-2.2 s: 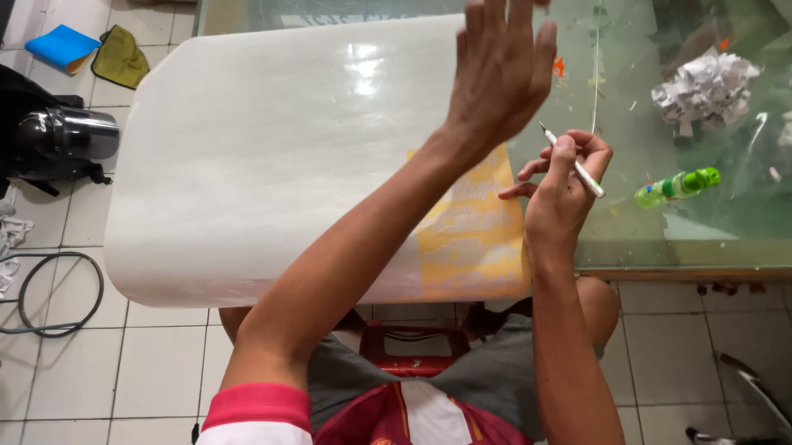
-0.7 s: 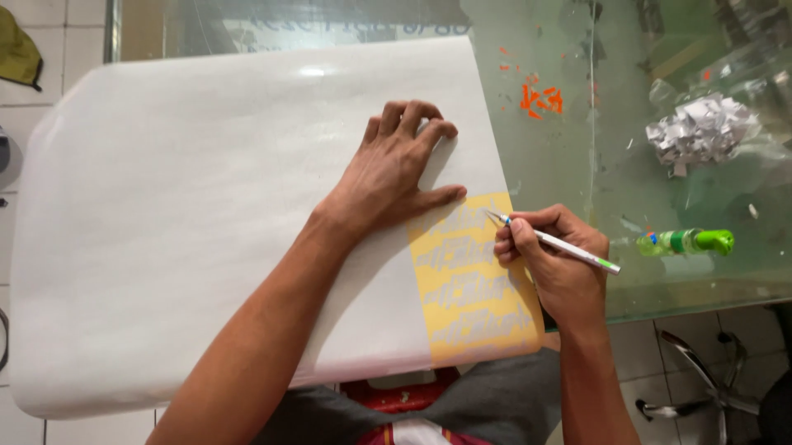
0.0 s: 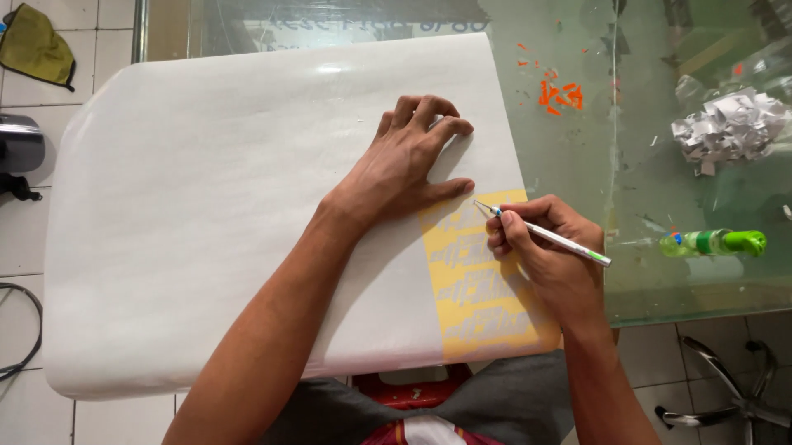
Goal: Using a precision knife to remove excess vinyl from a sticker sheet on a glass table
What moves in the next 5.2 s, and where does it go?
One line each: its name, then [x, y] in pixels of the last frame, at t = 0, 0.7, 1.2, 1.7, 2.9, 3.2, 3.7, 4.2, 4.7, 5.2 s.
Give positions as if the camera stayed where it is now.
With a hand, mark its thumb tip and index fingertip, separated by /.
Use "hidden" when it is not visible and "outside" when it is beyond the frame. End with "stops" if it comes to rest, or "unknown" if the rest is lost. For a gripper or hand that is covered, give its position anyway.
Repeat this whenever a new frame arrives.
white precision knife: [547, 235] [551, 237] [544, 235] [550, 238] [533, 269] [531, 266] [544, 306] [550, 305] [549, 296] [552, 303]
left hand: [468, 190]/[467, 136] [469, 191]/[467, 135] [470, 189]/[468, 136] [482, 201]/[463, 191] [451, 214]/[464, 194] [450, 214]/[463, 194] [456, 246]/[457, 193] stops
right hand: [508, 213]/[506, 211] [508, 214]/[505, 222] [502, 218]/[498, 223] [509, 221]/[504, 215] [494, 246]/[489, 243] [494, 243]/[488, 241] [501, 282]/[500, 278] [505, 278]/[504, 277] [509, 268]/[505, 266] [509, 276]/[505, 277]

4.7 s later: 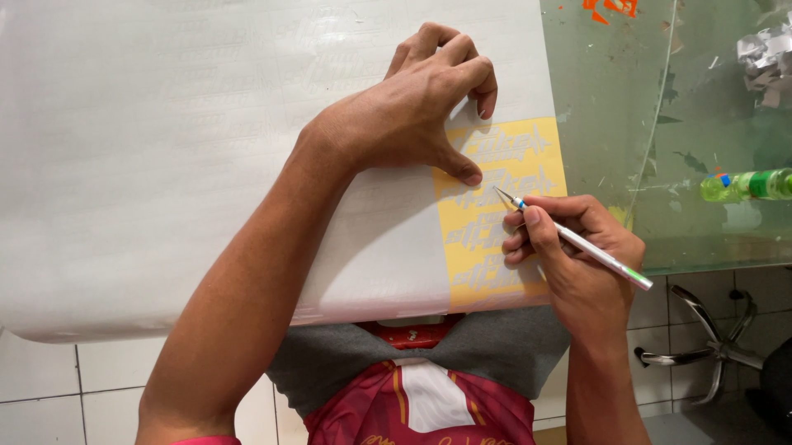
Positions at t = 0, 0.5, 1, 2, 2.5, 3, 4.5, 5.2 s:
white precision knife: [577, 240] [579, 248] [574, 247] [586, 227] [586, 226] [589, 234] [612, 268] [586, 245]
left hand: [470, 188]/[480, 116] [470, 188]/[479, 116] [470, 188]/[480, 114] [474, 190]/[479, 116] [474, 190]/[479, 116] [511, 176]/[511, 169] [515, 171]/[521, 82] [495, 187]/[516, 80]
right hand: [533, 208]/[527, 206] [531, 216]/[526, 218] [524, 218]/[520, 221] [544, 189]/[535, 193] [545, 189]/[536, 193] [547, 197]/[541, 193] [561, 229]/[557, 225] [546, 211]/[537, 206]

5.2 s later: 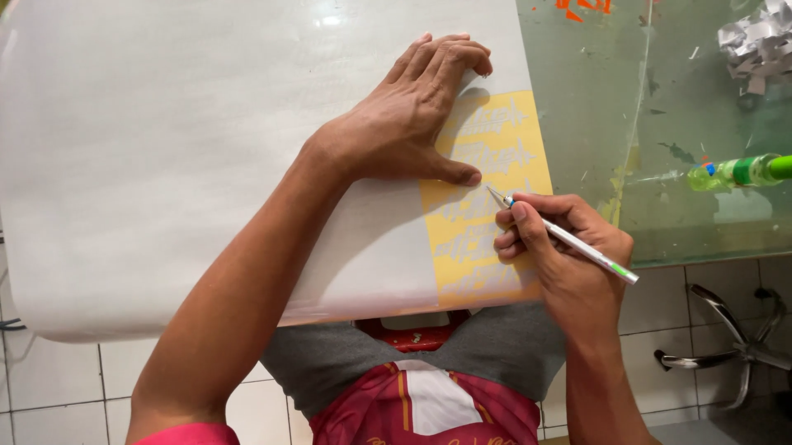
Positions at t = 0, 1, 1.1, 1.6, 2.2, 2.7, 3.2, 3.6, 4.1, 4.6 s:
white precision knife: [564, 236] [569, 247] [573, 248] [562, 251] [580, 253] [579, 245] [595, 259] [593, 249] [595, 255] [586, 268]
left hand: [475, 184]/[488, 78] [476, 186]/[486, 84] [477, 185]/[486, 84] [479, 185]/[487, 83] [477, 173]/[492, 98] [498, 186]/[500, 190] [502, 174]/[498, 177] [485, 187]/[498, 160] [486, 195]/[506, 130] [493, 194]/[502, 66]
right hand: [522, 204]/[516, 200] [520, 217]/[517, 213] [521, 218]/[518, 218] [508, 228]/[507, 225] [524, 224]/[523, 224] [536, 211]/[533, 203] [552, 220]/[549, 219] [553, 209]/[547, 210] [554, 216]/[548, 216] [533, 244]/[530, 241]

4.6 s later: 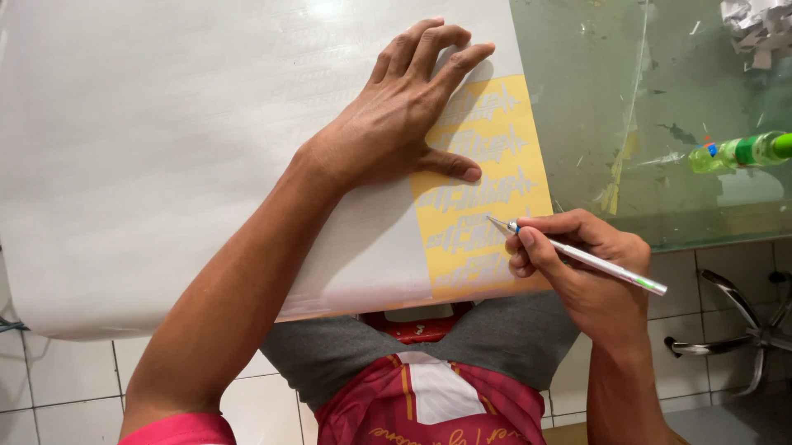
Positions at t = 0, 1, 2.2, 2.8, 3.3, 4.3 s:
white precision knife: [579, 255] [583, 258] [602, 249] [585, 184] [596, 237] [550, 254]
left hand: [484, 183]/[488, 49] [483, 181]/[487, 51] [481, 165]/[490, 33] [501, 113]/[503, 124] [503, 121]/[500, 129] [461, 188]/[494, 130]
right hand: [525, 232]/[523, 229] [526, 237]/[524, 231] [543, 214]/[541, 210] [556, 150]/[540, 141] [555, 198]/[543, 197] [506, 231]/[498, 226]

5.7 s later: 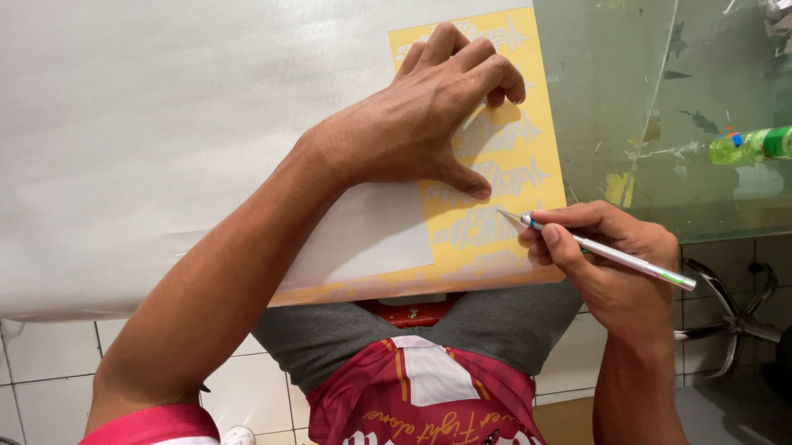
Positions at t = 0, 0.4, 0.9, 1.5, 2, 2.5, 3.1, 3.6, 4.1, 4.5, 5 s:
white precision knife: [598, 248] [601, 253] [600, 246] [597, 254] [610, 253] [602, 241] [631, 261] [629, 261] [583, 273] [584, 271] [602, 242]
left hand: [483, 201]/[514, 107] [484, 201]/[514, 107] [484, 201]/[512, 108] [483, 203]/[511, 108] [487, 201]/[519, 126] [518, 186]/[519, 189] [513, 194]/[523, 149] [500, 205]/[513, 144] [471, 232]/[508, 145] [470, 232]/[508, 146] [514, 156]/[525, 157]
right hand: [547, 225]/[540, 219] [548, 231]/[541, 223] [547, 225]/[540, 217] [541, 236]/[535, 228] [557, 230]/[551, 222] [563, 213]/[555, 202] [580, 234]/[570, 228] [578, 235]/[570, 229] [531, 257]/[522, 251] [530, 257]/[522, 248] [565, 205]/[559, 194]

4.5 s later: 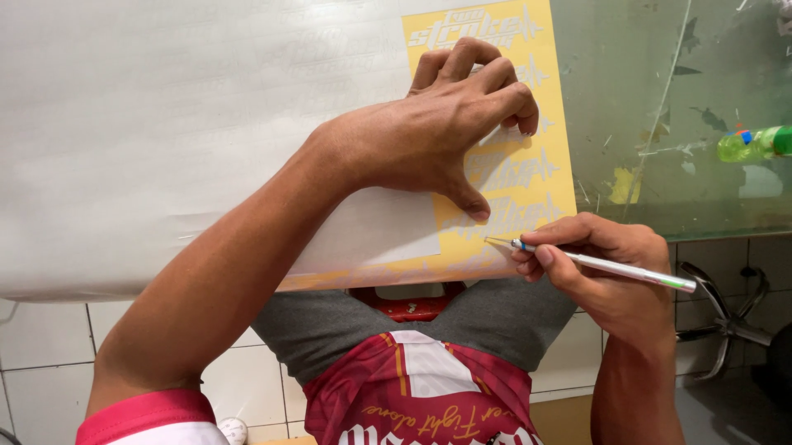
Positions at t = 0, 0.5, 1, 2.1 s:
white precision knife: [593, 263] [613, 234] [620, 232] [636, 198]
left hand: [477, 223]/[520, 135] [527, 145]/[537, 147] [541, 144]/[534, 152] [559, 138]/[554, 129]
right hand: [538, 249]/[529, 240] [576, 196]/[569, 186] [589, 188]/[580, 174] [603, 162]/[590, 150]

